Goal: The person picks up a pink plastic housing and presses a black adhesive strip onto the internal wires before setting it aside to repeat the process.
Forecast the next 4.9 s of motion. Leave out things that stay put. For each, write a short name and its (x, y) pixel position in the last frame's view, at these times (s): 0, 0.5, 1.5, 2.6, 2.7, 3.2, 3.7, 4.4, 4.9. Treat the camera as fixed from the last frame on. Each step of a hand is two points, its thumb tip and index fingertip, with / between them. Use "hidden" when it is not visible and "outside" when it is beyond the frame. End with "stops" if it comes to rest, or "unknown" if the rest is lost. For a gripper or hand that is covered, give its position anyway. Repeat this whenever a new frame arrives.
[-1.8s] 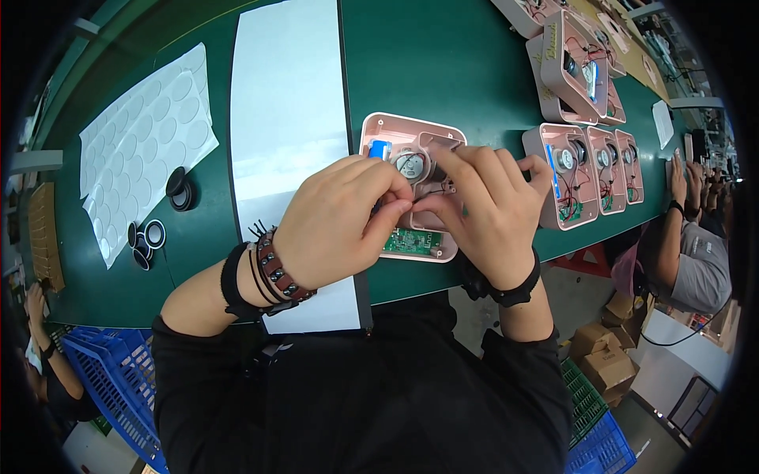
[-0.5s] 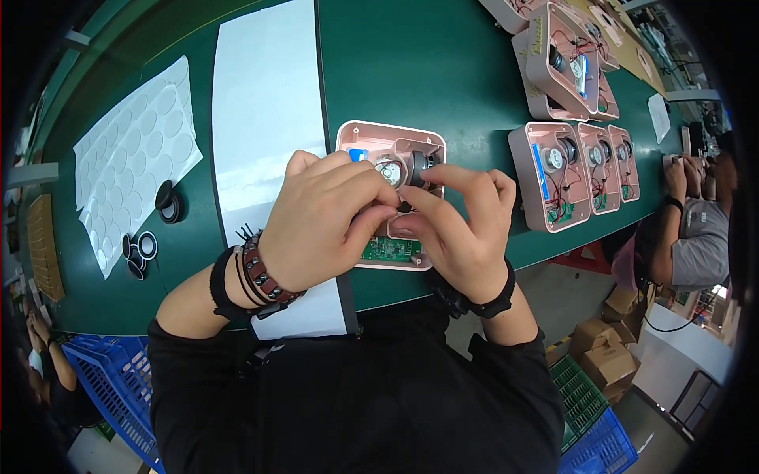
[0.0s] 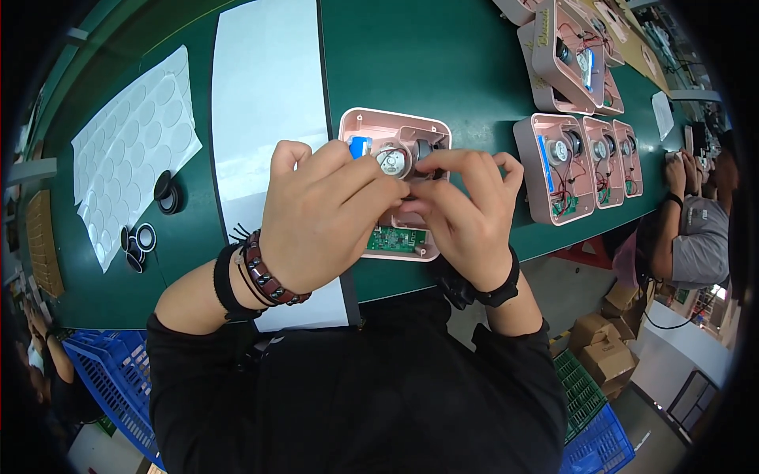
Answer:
pink plastic housing: (395, 184) (395, 184) (395, 184) (395, 184) (395, 184) (539, 214) (607, 176) stops
pink plastic housing: hidden hidden hidden hidden hidden outside outside outside (413, 153)
black adhesive strip: (408, 197) (401, 207) (399, 209) (390, 200) (390, 199) hidden hidden hidden hidden
left hand: (381, 195)/(384, 194) (382, 213)/(386, 200) (381, 210)/(378, 207) (374, 205)/(377, 199) (367, 203)/(368, 188) (298, 177)/(294, 133) (308, 164)/(308, 125) (302, 149)/(304, 138) (257, 163)/(263, 115)
right hand: (407, 203)/(416, 186) (407, 207)/(419, 201) (404, 216)/(407, 208) (404, 210)/(412, 195) (407, 218)/(419, 203) (520, 264)/(533, 260) outside outside (342, 220)/(345, 205)

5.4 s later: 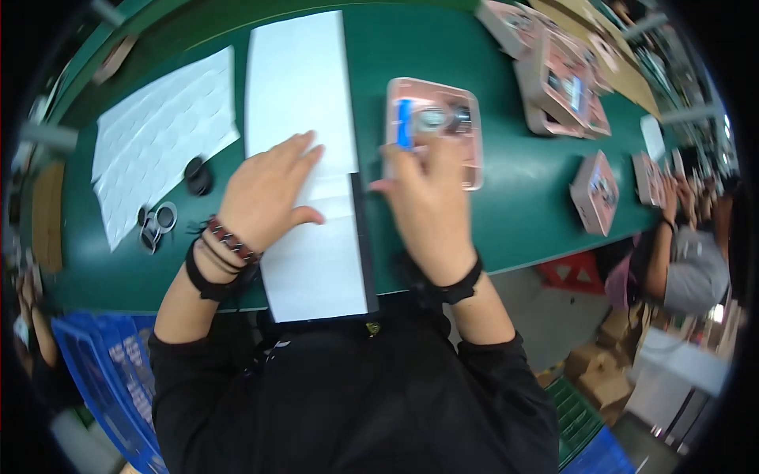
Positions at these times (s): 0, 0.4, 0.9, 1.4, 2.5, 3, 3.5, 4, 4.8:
black adhesive strip: hidden hidden hidden hidden (458, 137) (444, 147) (444, 143) (446, 148) (448, 149)
long white backing sheet with black strips: (306, 160) (305, 177) (303, 172) (290, 145) stops
left hand: (311, 207)/(310, 139) (313, 235)/(327, 176) (313, 231)/(323, 177) (308, 225)/(316, 175) (425, 153)/(419, 150) (428, 151)/(423, 146) (427, 151)/(422, 148) (427, 148)/(431, 144) (434, 161)/(434, 150)
right hand: (385, 183)/(389, 157) (360, 202)/(353, 183) (352, 194)/(349, 186) (432, 197)/(432, 172) (466, 143)/(458, 90) (449, 151)/(441, 84) (450, 148)/(448, 107) (456, 160)/(458, 147) (453, 154)/(458, 134)

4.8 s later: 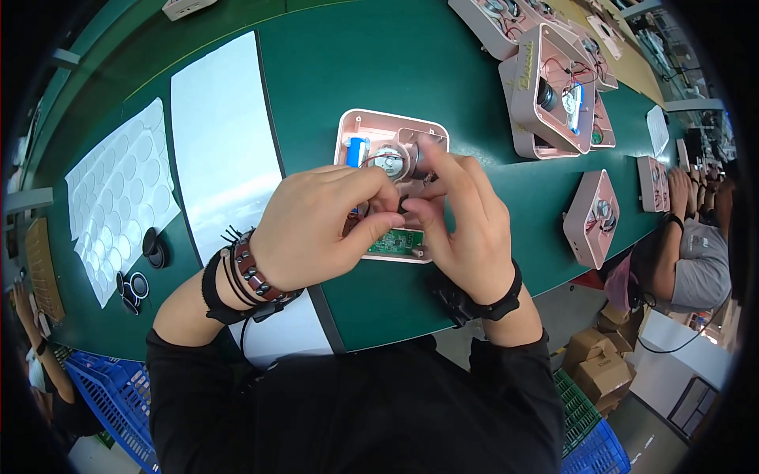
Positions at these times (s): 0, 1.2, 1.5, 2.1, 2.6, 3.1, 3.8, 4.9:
pink plastic housing: (391, 185) (391, 185) (391, 185) (391, 185) (391, 185) (401, 186) (553, 213) (553, 213)
long white backing sheet with black strips: (234, 196) (234, 196) (234, 196) (234, 196) (234, 196) (234, 196) (263, 190) (249, 220)
left hand: (386, 220)/(385, 206) (376, 210)/(373, 205) (370, 211)/(371, 211) (378, 207)/(367, 205) (385, 207)/(381, 201) (312, 224)/(305, 163) (290, 266)/(291, 205) (278, 274)/(271, 235)
right hand: (413, 204)/(415, 185) (402, 211)/(410, 206) (401, 212)/(412, 208) (397, 214)/(406, 202) (401, 205)/(406, 199) (389, 270)/(402, 256) (343, 6)/outside (334, 257)/(317, 241)

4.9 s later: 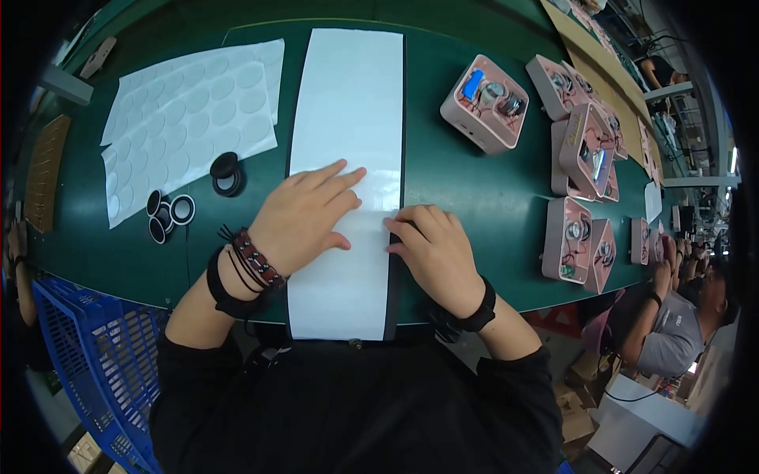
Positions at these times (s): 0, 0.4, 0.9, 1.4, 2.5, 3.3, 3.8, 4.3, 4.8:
pink plastic housing: (485, 104) (485, 104) (485, 104) (483, 118) (443, 197) stops
black adhesive strip: hidden (418, 229) (433, 260) (506, 92) (455, 151) (449, 211) stops
left hand: (342, 244)/(352, 205) (338, 245)/(344, 212) (414, 269)/(423, 251) (443, 136)/(453, 124) (432, 224)/(433, 213) (423, 216)/(427, 208) (428, 216)/(427, 207) (433, 215)/(430, 208) (427, 214)/(433, 210)
right hand: (399, 240)/(397, 220) (413, 245)/(423, 235) (440, 252)/(450, 241) (477, 144)/(502, 99) (441, 221)/(458, 166) (450, 217)/(457, 174) (448, 218)/(452, 171) (454, 226)/(457, 222) (450, 223)/(459, 218)

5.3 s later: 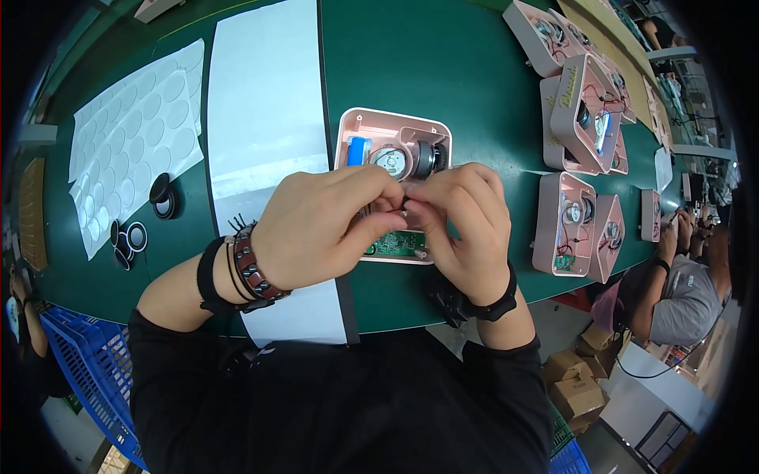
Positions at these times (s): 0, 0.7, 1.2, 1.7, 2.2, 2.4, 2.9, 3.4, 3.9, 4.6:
pink plastic housing: (393, 185) (393, 185) (393, 185) (393, 185) (393, 185) (393, 185) (393, 185) (393, 185) (528, 200) (622, 235)
pink plastic housing: (160, 7) (160, 7) (160, 7) (160, 7) (160, 7) (160, 7) (160, 7) (160, 7) (160, 7) outside
left hand: (384, 214)/(388, 205) (386, 208)/(374, 204) (377, 209)/(381, 203) (385, 216)/(376, 208) (367, 211)/(376, 206) (365, 218)/(373, 213) (370, 212)/(373, 208) (374, 202)/(377, 195) (297, 269)/(302, 249) outside
right hand: (410, 205)/(417, 194) (406, 207)/(411, 194) (405, 211)/(415, 202) (404, 214)/(410, 203) (403, 207)/(415, 208) (402, 215)/(414, 207) (402, 218)/(410, 208) (414, 200)/(424, 186) (507, 257)/(521, 260) (599, 272)/(619, 260)

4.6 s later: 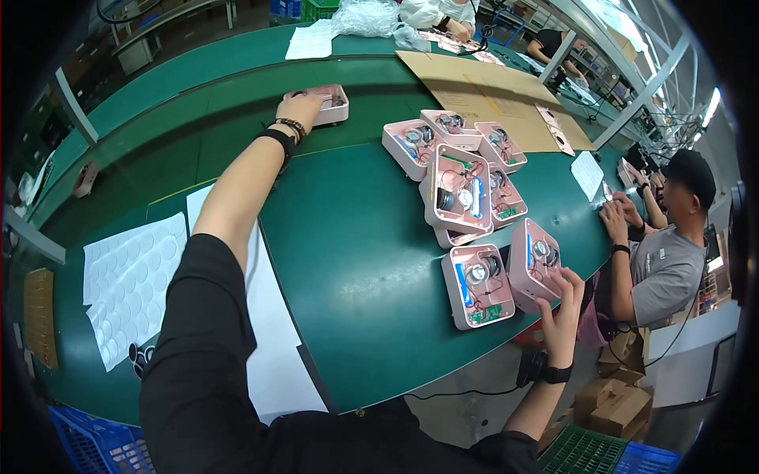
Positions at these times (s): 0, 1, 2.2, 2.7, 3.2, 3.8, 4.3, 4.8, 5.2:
pink plastic housing: (320, 105) (234, 314) (252, 319) stops
black adhesive strip: hidden hidden (369, 305) (321, 328) (250, 262) (260, 323) (260, 329) (265, 332) (269, 331)
left hand: (308, 113)/(315, 105) (221, 307)/(224, 304) (223, 307)/(228, 303) (275, 347)/(265, 334) (254, 339)/(249, 332) (252, 337)/(246, 333) (253, 337)/(246, 333) (257, 339)/(249, 337) (260, 336)/(255, 334)
right hand: (537, 301)/(548, 281) (315, 343)/(312, 338) (409, 359)/(384, 328) (337, 385)/(311, 336) (282, 335)/(244, 283) (276, 318)/(240, 291) (273, 325)/(238, 281) (277, 328)/(259, 310) (285, 333)/(276, 333)

